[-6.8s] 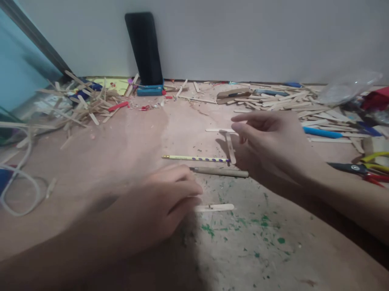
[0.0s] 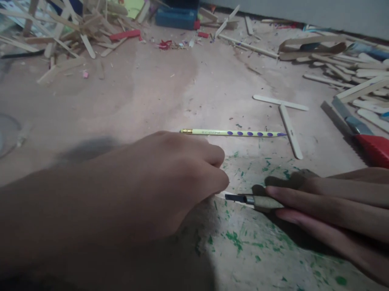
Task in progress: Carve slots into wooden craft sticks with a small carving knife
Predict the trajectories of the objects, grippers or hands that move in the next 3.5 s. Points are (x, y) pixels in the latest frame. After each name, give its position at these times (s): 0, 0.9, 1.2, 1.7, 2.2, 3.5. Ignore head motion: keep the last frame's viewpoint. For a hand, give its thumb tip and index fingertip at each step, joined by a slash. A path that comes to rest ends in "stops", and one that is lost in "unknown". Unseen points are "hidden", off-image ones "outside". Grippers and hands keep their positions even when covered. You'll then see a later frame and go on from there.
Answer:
left hand: (190, 181)/(195, 207) (190, 180)/(196, 204) (192, 180)/(195, 207) (191, 179)/(192, 210) (188, 178)/(187, 209) (185, 176)/(211, 202)
right hand: (300, 205)/(249, 198) (294, 217)/(257, 202) (271, 222)/(257, 201) (288, 215)/(251, 200) (270, 202)/(247, 193) unknown

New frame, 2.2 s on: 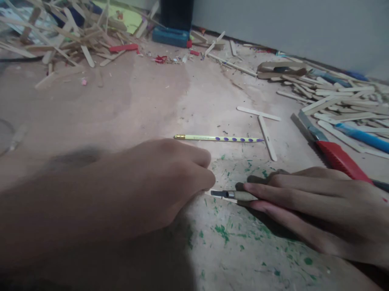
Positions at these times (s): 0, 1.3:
left hand: (181, 179)/(180, 207) (179, 177)/(201, 199)

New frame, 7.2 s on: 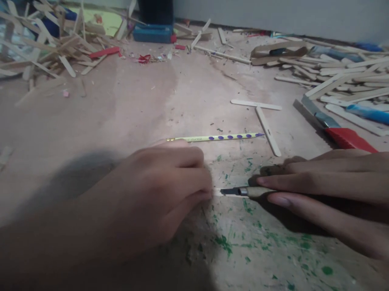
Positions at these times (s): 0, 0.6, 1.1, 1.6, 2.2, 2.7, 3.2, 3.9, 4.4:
small carving knife with wooden handle: (259, 192) (254, 192) (258, 191) (247, 192) (254, 192) (261, 178) (260, 179) (257, 180) (259, 165)
wooden craft stick: (220, 193) (216, 192) (220, 193) (213, 190) (215, 191) (225, 191) (222, 186) stops
left hand: (205, 172)/(202, 203) (209, 173)/(206, 199) (207, 172)/(206, 202) (203, 179)/(206, 201) (203, 179)/(202, 204) (207, 185)/(205, 201) (205, 174)/(207, 190) (214, 179)/(207, 193) (203, 174)/(190, 194)
right hand: (277, 217)/(268, 195) (274, 201)/(253, 197) (261, 214)/(248, 202) (262, 191)/(250, 197) (272, 193)/(247, 191) (281, 179)/(259, 182) (268, 200)/(253, 177) (270, 180)/(255, 186) (284, 164)/(262, 169)

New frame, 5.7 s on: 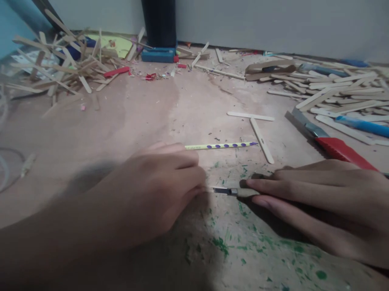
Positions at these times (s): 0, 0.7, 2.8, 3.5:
small carving knife with wooden handle: (247, 192) (245, 191) (291, 126) (302, 160)
wooden craft stick: (213, 190) (211, 189) (211, 174) (212, 174)
wooden craft stick: (261, 141) (261, 141) (261, 137) (245, 168)
left hand: (196, 176)/(195, 198) (196, 177)/(194, 197) (188, 163)/(189, 188) (191, 161)/(187, 182)
right hand: (255, 237)/(238, 204) (249, 220)/(236, 191) (285, 128)/(278, 134) (257, 171)/(291, 192)

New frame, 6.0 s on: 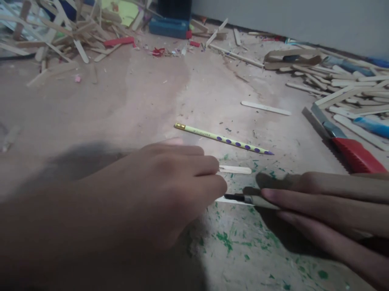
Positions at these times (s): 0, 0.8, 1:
small carving knife with wooden handle: hidden (260, 200) (269, 199)

